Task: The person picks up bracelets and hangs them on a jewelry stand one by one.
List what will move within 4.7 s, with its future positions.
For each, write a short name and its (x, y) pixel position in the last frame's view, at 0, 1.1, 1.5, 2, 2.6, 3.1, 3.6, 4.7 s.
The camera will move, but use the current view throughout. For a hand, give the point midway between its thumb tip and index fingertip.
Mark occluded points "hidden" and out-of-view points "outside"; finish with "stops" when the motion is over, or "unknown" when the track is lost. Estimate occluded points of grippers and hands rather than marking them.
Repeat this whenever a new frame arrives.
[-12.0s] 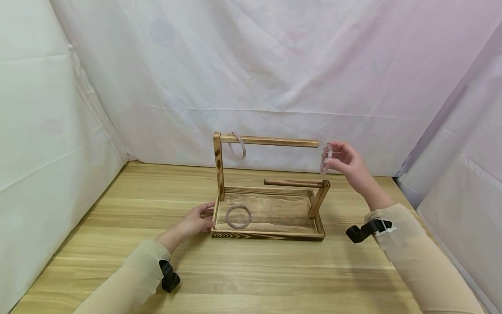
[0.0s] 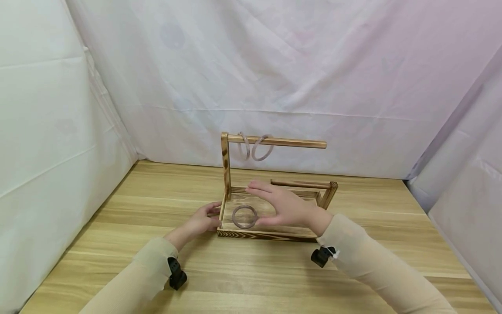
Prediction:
right hand: (251, 208) (243, 211) (241, 212) (238, 215) (237, 219) (237, 218) (240, 217) (247, 213)

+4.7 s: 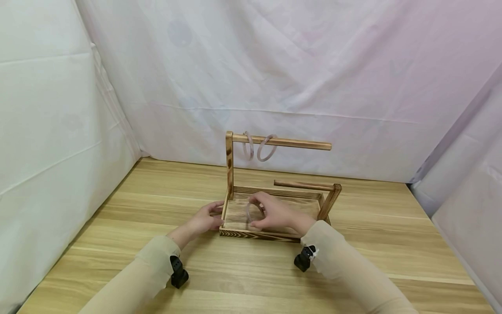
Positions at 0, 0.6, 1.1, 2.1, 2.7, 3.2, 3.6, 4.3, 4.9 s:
translucent mauve bracelet: (250, 215) (257, 215) (263, 214) (279, 210) (289, 201) (301, 190) (309, 184) (323, 173) (333, 165)
right hand: (249, 213) (257, 216) (262, 216) (277, 211) (287, 201) (301, 187) (309, 179) (325, 167) (337, 159)

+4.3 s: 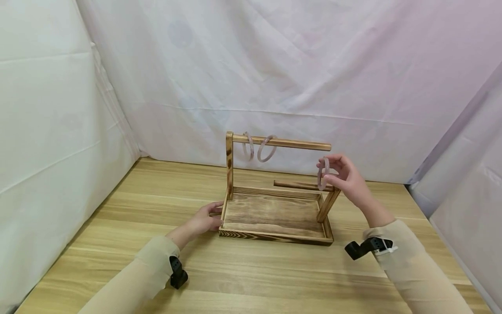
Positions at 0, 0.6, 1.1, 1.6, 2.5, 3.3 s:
translucent mauve bracelet: (323, 174) (333, 166) (335, 159) (332, 153) (324, 148) (316, 143)
right hand: (325, 168) (337, 160) (337, 153) (335, 147) (325, 144) (318, 137)

